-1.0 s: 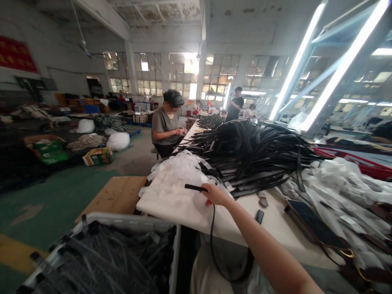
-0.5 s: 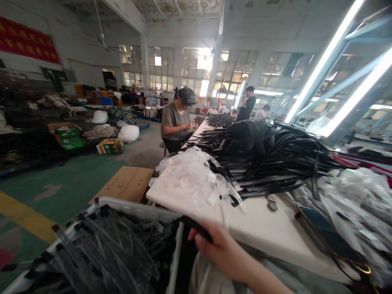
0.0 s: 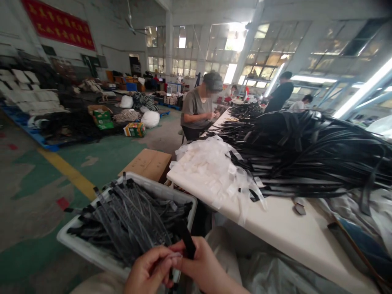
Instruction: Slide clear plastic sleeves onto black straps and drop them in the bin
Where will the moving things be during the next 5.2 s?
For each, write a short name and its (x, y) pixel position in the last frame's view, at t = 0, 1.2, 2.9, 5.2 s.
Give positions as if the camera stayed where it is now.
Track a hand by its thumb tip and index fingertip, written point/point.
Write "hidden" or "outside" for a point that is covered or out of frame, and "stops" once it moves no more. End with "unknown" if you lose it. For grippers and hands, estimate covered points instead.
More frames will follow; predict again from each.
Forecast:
black strap: (187, 242) (177, 256) (190, 283) (213, 272)
clear plastic sleeve: hidden (153, 261) (117, 282) (190, 275)
right hand: (167, 267)/(169, 263) (184, 260)/(192, 274) outside unknown

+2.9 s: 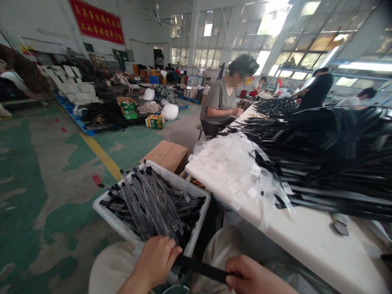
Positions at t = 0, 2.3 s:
black strap: (203, 269) (227, 265)
clear plastic sleeve: (140, 250) (203, 261)
left hand: (182, 246)/(177, 258) (204, 251)/(203, 253)

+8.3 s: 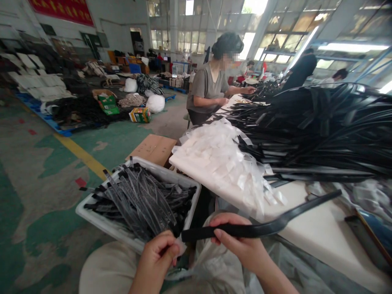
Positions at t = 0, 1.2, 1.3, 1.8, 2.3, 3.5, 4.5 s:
black strap: (263, 229) (254, 234) (253, 230) (243, 242) (245, 240) (228, 278) (220, 269)
clear plastic sleeve: (181, 247) (187, 253) (183, 243) (137, 252) (137, 257) (142, 247) (148, 249)
left hand: (180, 242)/(177, 259) (185, 242)/(189, 251) (187, 240)/(189, 239) (186, 256)/(189, 224) (183, 264)/(186, 222) (190, 292)/(196, 231) (200, 289)/(198, 233)
right hand: (216, 231)/(212, 228) (223, 218)/(217, 236) (231, 216)/(223, 232) (231, 242)/(213, 232) (255, 229)/(247, 233) unknown

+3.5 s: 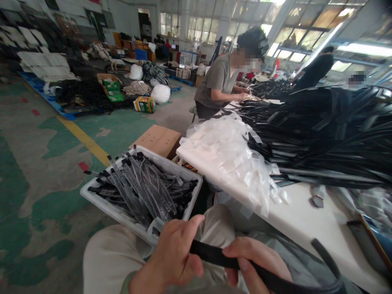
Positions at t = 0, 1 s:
black strap: (242, 264) (230, 255)

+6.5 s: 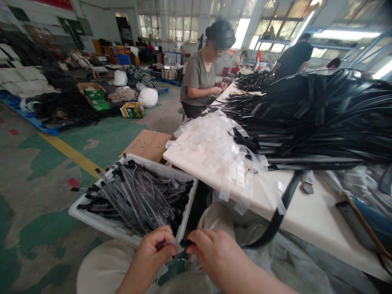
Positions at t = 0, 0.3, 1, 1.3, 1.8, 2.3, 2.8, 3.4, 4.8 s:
black strap: (268, 234) (269, 235) (268, 239) (268, 229) (236, 246) (225, 249) (200, 240) (192, 254) (165, 206)
clear plastic sleeve: (174, 247) (176, 248) (178, 249) (169, 250) (166, 252) (182, 252) (127, 243) (150, 234) (158, 197)
left hand: (180, 247)/(175, 256) (182, 247)/(177, 256) (187, 248)/(182, 256) (175, 245)/(174, 254) (169, 241)/(172, 248) (178, 251)/(181, 258) (169, 238)/(162, 246) (185, 264)/(182, 262) (160, 202)/(158, 191)
right hand: (187, 251)/(188, 247) (188, 252)/(189, 251) (190, 257)/(183, 238) (214, 247)/(216, 249) (217, 246)/(224, 254) (202, 253)/(208, 258) (218, 244)/(228, 256) (197, 262)/(197, 263) (172, 207)/(179, 215)

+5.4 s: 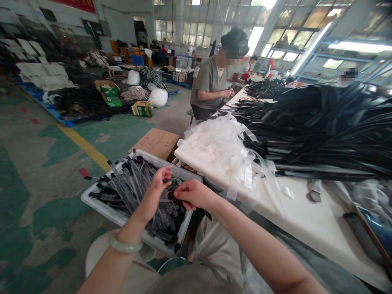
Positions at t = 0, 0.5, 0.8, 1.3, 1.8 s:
black strap: (173, 196) (176, 189) (178, 193) (130, 137) (162, 209)
clear plastic sleeve: (168, 191) (170, 187) (172, 189) (119, 126) (160, 205)
left hand: (158, 178)/(169, 169) (167, 182)/(163, 194) (169, 181)/(172, 188) unknown
right hand: (176, 196)/(181, 205) (187, 193)/(193, 198) (164, 192)/(176, 200) (128, 132)/(128, 141) (176, 215)/(180, 213)

